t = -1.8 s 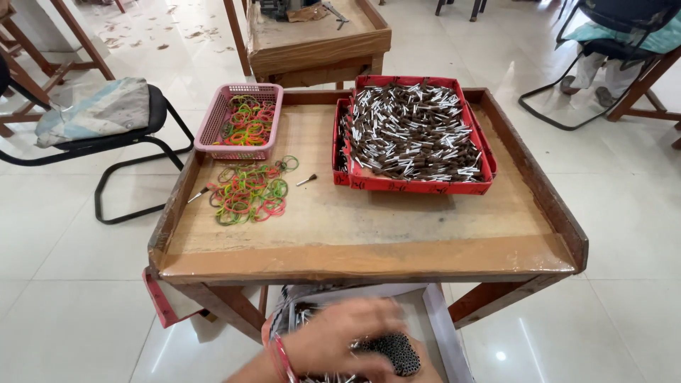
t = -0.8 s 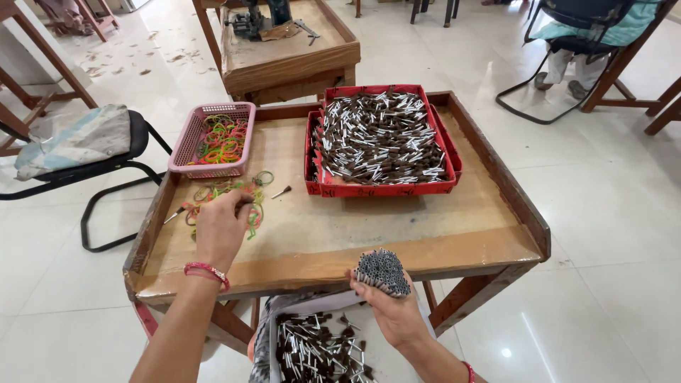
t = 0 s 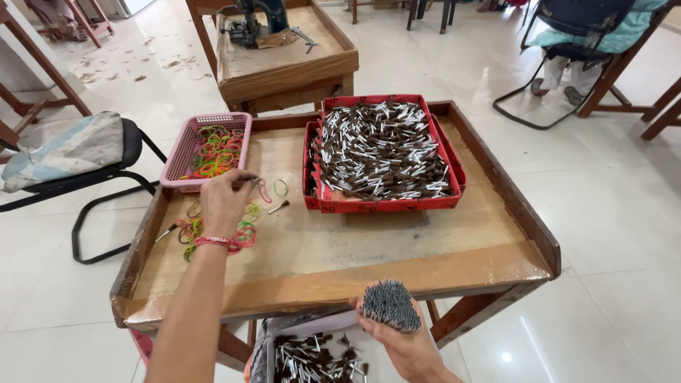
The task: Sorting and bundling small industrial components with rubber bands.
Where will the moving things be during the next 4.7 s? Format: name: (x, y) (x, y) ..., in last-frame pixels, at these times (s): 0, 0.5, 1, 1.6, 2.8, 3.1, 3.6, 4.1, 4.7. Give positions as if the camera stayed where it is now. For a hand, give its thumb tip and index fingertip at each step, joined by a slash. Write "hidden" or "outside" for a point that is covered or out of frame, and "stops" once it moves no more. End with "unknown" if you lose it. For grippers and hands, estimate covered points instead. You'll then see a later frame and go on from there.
bundle of small metal-stem brushes: (390, 305) (381, 289) (390, 327) (374, 376) (391, 369) (387, 382) (384, 378) (324, 259) (282, 246)
green rubber band: (253, 180) (315, 266) (321, 330) outside outside outside (388, 382) hidden hidden
left hand: (251, 181)/(249, 176) (310, 271)/(312, 260) (312, 333)/(320, 327) outside/(350, 349) outside/(379, 339) outside/(397, 348) outside/(396, 362) (338, 311)/(325, 245) (286, 268)/(269, 237)
right hand: (367, 324)/(370, 288) (360, 308)/(366, 273) (369, 357)/(369, 312) outside/(371, 346) outside/(377, 353) outside/(370, 347) outside/(360, 339) (321, 278)/(316, 247) (283, 223)/(294, 239)

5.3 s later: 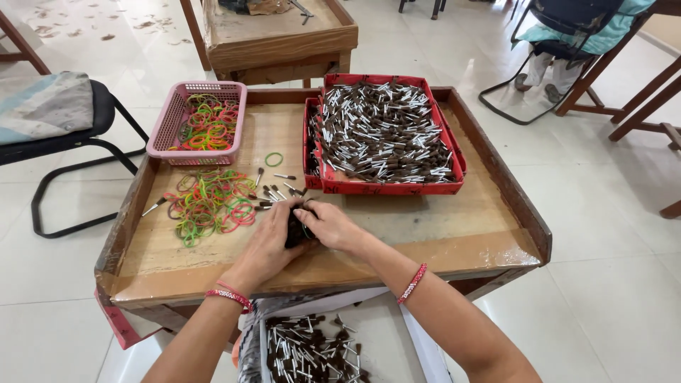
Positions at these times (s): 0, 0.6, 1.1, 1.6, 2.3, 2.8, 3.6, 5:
bundle of small metal-stem brushes: (298, 226) (307, 221) (298, 219) (332, 318) outside outside outside (385, 368)
left hand: (311, 242)/(296, 198) (311, 240)/(307, 208) (306, 232)/(299, 209) (339, 327)/(344, 304) outside/(391, 377) outside/(391, 363) outside/(402, 366) (362, 365)/(364, 347)
right hand: (297, 213)/(299, 212) (319, 208)/(315, 213) (347, 255)/(335, 269) (357, 373)/outside (391, 347)/(355, 366) (397, 351)/(359, 361) outside/(356, 377) (377, 361)/(371, 341)

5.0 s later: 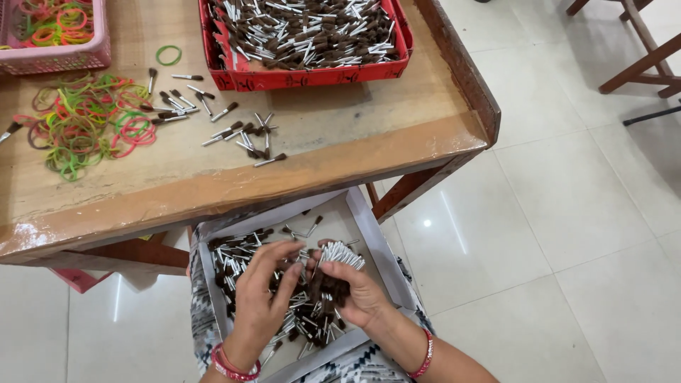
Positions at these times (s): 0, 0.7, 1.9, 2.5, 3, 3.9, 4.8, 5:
bundle of small metal-stem brushes: (336, 270) (351, 253) (337, 263) (329, 273) (330, 290) (325, 270) (330, 255) (336, 256)
left hand: (309, 273)/(309, 256) (297, 291)/(293, 280) (315, 283)/(310, 273) (318, 306)/(322, 246) (331, 319)/(341, 262) (165, 112)/(177, 89) (312, 273)/(309, 243) (312, 276)/(310, 246)
right hand: (327, 265)/(322, 248) (346, 243)/(345, 230) (331, 255)/(325, 243) (317, 284)/(310, 264) (316, 299)/(308, 274) (307, 282)/(304, 268) (316, 256)/(317, 244) (323, 255)/(321, 248)

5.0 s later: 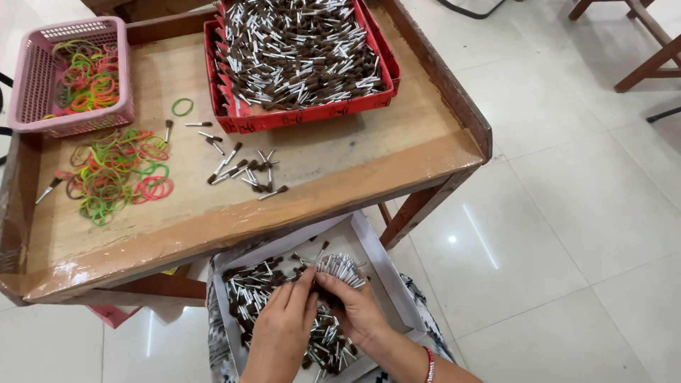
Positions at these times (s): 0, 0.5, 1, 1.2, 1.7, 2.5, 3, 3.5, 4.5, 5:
bundle of small metal-stem brushes: (338, 277) (337, 286) (333, 297) (337, 311) (334, 286) (329, 250) (326, 257) (326, 269) (330, 268) (333, 278)
left hand: (314, 298)/(310, 269) (307, 288)/(308, 274) (334, 328)/(330, 265) (337, 340)/(347, 281) (207, 156)/(203, 149) (242, 192)/(242, 182) (204, 127)/(208, 121) (253, 200)/(251, 186) (290, 261)/(293, 241) (245, 188)/(259, 170)
right hand: (325, 277)/(324, 270) (324, 295)/(321, 282) (319, 310)/(315, 289) (317, 320)/(310, 296) (319, 301)/(316, 280) (317, 248)/(311, 241) (312, 262)/(309, 249) (321, 262)/(310, 258) (323, 269)/(323, 258) (321, 278)/(321, 267)

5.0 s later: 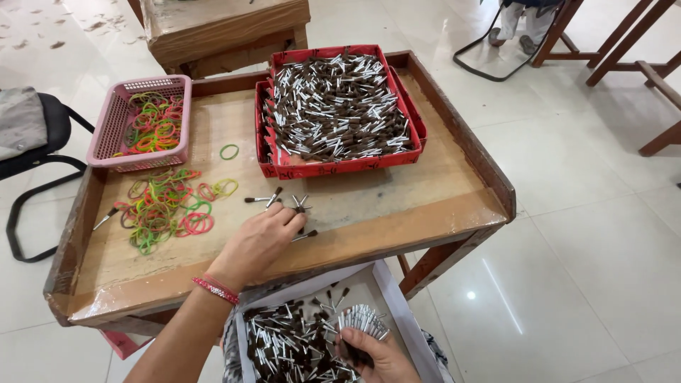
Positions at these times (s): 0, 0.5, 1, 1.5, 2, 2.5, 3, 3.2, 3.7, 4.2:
bundle of small metal-stem brushes: (361, 330) (362, 321) (373, 324) (365, 353) (363, 341) (367, 334) (373, 310) (372, 305) (373, 299) (363, 318)
left hand: (286, 235)/(300, 219) (339, 370)/(353, 345) (351, 353)/(351, 335) outside/(383, 324) (318, 237)/(313, 232) (289, 206)/(293, 201) (318, 253)/(322, 237) (344, 308)/(347, 285) (344, 297)/(349, 276) (274, 208)/(271, 197)
right hand: (349, 329)/(348, 318) (358, 320)/(347, 319) (361, 326)/(355, 312) (342, 365)/(340, 328) (344, 360)/(342, 336) (352, 348)/(349, 326) (359, 313)/(361, 297) (359, 306)/(361, 294) (364, 302)/(364, 291) (352, 313)/(351, 303)

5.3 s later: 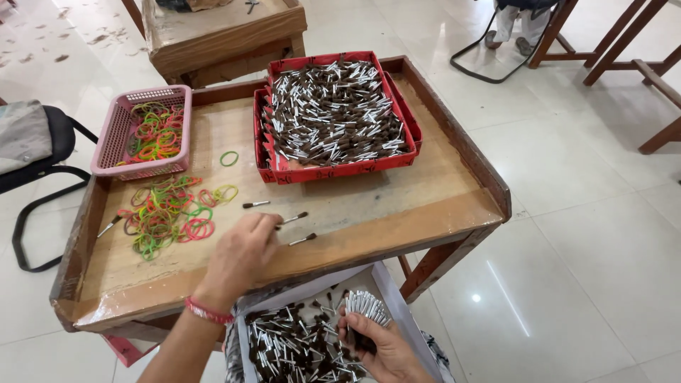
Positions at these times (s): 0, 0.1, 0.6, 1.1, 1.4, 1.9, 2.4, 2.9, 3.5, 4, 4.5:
bundle of small metal-stem brushes: (365, 316) (368, 316) (367, 318) (367, 318) (371, 317) (370, 325) (355, 356) outside (389, 349) (407, 342) (397, 341)
left hand: (278, 243)/(283, 230) (316, 287)/(320, 271) (306, 232)/(307, 212) (325, 298)/(329, 286) (265, 219)/(265, 211) (343, 355)/(338, 314) outside/(354, 317) outside/(374, 366) (323, 327)/(324, 313) (361, 325)/(361, 311) (372, 349)/(374, 323)
right hand: (354, 316)/(346, 310) (359, 314)/(348, 312) (356, 317)/(349, 309) (361, 316)/(350, 315) (359, 322)/(359, 305) (357, 332)/(358, 315) (342, 370)/(338, 343) outside/(342, 372) (376, 354)/(377, 340) (393, 345)/(392, 337) (386, 340)/(388, 326)

